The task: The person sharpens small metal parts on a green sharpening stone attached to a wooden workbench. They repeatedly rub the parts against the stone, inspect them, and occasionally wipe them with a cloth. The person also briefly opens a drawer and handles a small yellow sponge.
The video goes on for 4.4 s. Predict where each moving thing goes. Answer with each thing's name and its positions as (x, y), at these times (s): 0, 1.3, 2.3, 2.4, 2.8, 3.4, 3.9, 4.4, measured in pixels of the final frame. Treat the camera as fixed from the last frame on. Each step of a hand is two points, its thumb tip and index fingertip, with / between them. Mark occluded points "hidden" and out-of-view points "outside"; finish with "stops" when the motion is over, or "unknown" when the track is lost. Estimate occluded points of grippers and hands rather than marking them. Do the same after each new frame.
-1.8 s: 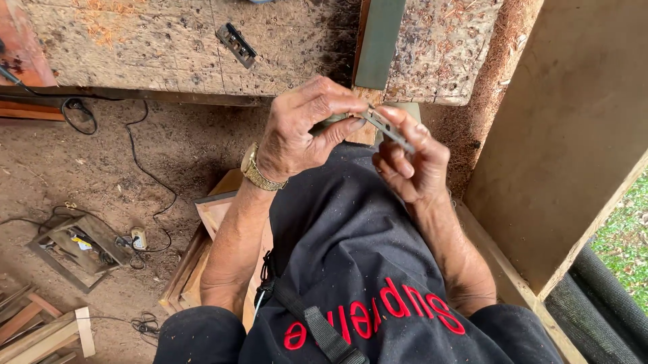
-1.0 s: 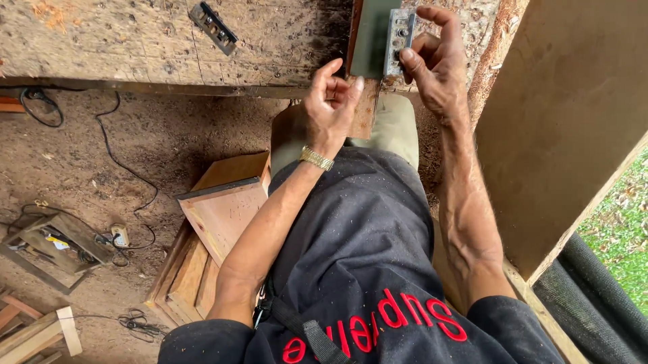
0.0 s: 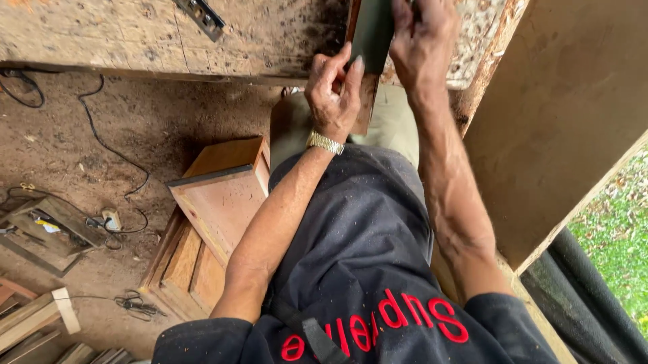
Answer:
slotted metal planer blade: hidden outside (400, 119) (399, 126) (391, 133) (379, 129) stops
left hand: (359, 62)/(351, 45) (355, 66)/(345, 47) (395, 104)/(404, 76) (398, 107)/(404, 79) (388, 114)/(396, 89) (365, 152)/(373, 107) (363, 154)/(370, 109) (366, 147)/(371, 106)
right hand: outside (396, 7)/outside (415, 142)/(396, 114) (414, 144)/(392, 106) (402, 143)/(380, 101) (386, 145)/(391, 104) (385, 142)/(390, 104) (382, 139)/(387, 101)

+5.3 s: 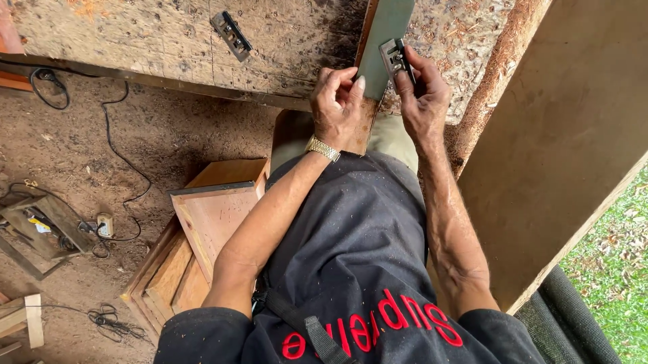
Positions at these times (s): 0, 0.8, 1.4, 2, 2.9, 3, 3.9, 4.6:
slotted metal planer blade: (396, 61) (398, 35) (399, 46) (390, 76) (372, 132) (371, 132) (396, 128) (355, 194)
left hand: (363, 79)/(355, 70) (361, 77)/(354, 73) (358, 73)/(353, 66) (357, 76)/(351, 72) (376, 157)/(367, 158) (372, 156)/(364, 157) (370, 174)/(368, 156) (324, 181)/(328, 176)
right hand: (401, 72)/(406, 49) (399, 57)/(405, 44) (393, 63)/(401, 49) (393, 74)/(401, 61) (377, 136)/(367, 126) (373, 136)/(363, 126) (391, 134)/(389, 136) (373, 186)/(355, 152)

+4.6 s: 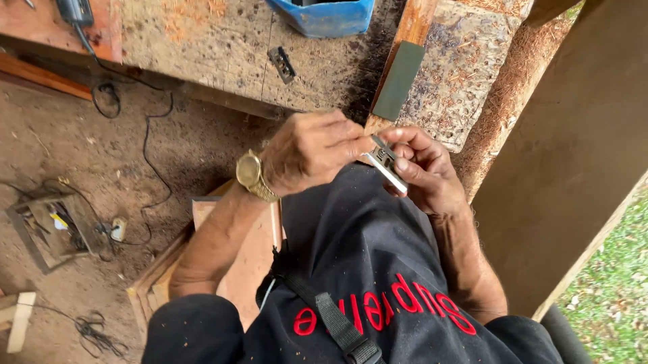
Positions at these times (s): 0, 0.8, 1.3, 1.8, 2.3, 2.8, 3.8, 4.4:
slotted metal planer blade: (386, 164) (366, 155) (391, 154) (402, 104) (390, 85) (386, 90) (382, 61) (356, 115)
left hand: (362, 149)/(368, 141) (353, 161)/(361, 127) (367, 150)/(365, 138) (384, 136)/(373, 117) (372, 107)/(362, 98) (368, 105)/(362, 100) (354, 107)/(349, 103) (326, 167)/(312, 151)
right hand: (401, 158)/(387, 135) (376, 160)/(385, 139) (414, 135)/(397, 142) (400, 114)/(402, 114) (398, 93)/(397, 71) (388, 102)/(392, 77) (383, 74)/(383, 52) (364, 123)/(363, 119)

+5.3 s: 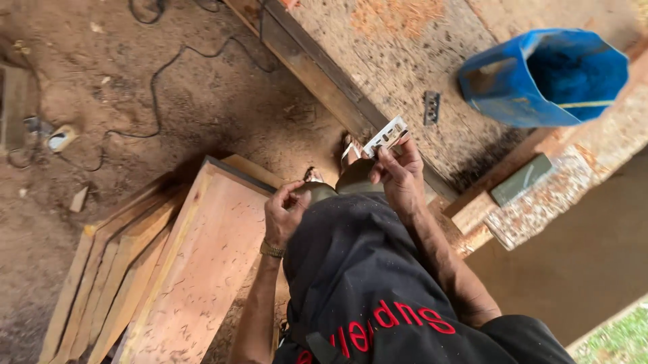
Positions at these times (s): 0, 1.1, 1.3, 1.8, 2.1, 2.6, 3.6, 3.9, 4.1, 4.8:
slotted metal planer blade: (386, 138) (538, 32) (538, 13) (461, 31) (439, 48) (439, 50) outside stops
left hand: (307, 192)/(301, 182) (429, 70)/(426, 71) (426, 64)/(420, 63) (393, 81)/(391, 74) (343, 86)/(338, 90) (287, 206)/(291, 216) (275, 39)/(272, 43) (237, 86)/(237, 90) (193, 92)/(190, 103) (226, 87)/(224, 92)
right hand: (384, 150)/(390, 142) (440, 87)/(441, 84) (440, 84)/(439, 83) (417, 93)/(417, 88) (414, 93)/(416, 87) (420, 86)/(420, 93) (414, 53)/(422, 56) (389, 119)/(392, 123) (374, 120)/(379, 122) (361, 161)/(367, 165)

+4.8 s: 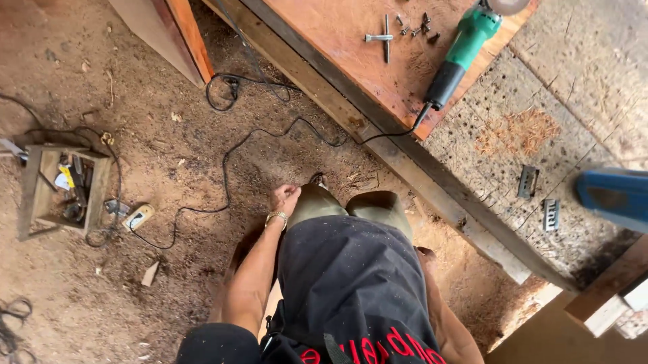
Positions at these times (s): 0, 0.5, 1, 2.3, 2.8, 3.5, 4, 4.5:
left hand: (301, 187)/(296, 188) (292, 241)/(290, 247) (306, 243)/(304, 245) (318, 244)/(315, 250) (317, 233)/(312, 236) (318, 233)/(315, 233) (308, 237)/(306, 239) (304, 248)/(305, 244)
right hand: (413, 246)/(418, 247) (420, 216)/(419, 217) (413, 206)/(415, 208) (424, 198)/(422, 199) (428, 230)/(432, 240) (424, 220)/(426, 227) (415, 220)/(419, 220) (380, 232)/(386, 236)

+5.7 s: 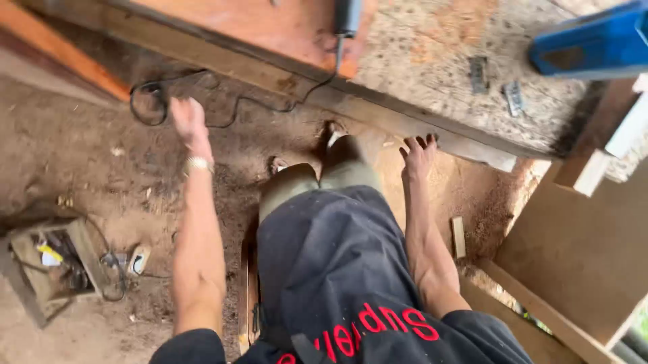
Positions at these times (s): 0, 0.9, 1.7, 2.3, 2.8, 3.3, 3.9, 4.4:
slotted metal planer blade: (479, 74) (479, 74) (479, 74) (479, 74) (479, 74) (479, 74) (479, 74) (466, 84)
wooden drawer: hidden (287, 48) (300, 44) (267, 58) (248, 13) (287, 102) (336, 114) (368, 110)
small scrub brush: hidden hidden (306, 94) (282, 96) (292, 148) (384, 193) (400, 206) (474, 166)
left hand: (194, 97)/(171, 89) (155, 1)/(146, 18) (162, 42)/(142, 50) (143, 57)/(118, 64) (258, 156)/(259, 154) (308, 148)/(309, 154) (384, 135)/(369, 109) (462, 102)/(462, 66)
right hand: (411, 136)/(432, 132) (387, 107)/(405, 105) (383, 136)/(384, 142) (295, 94)/(278, 75) (286, 154)/(321, 106) (376, 195)/(394, 181) (415, 197)/(407, 198) (503, 165)/(491, 148)

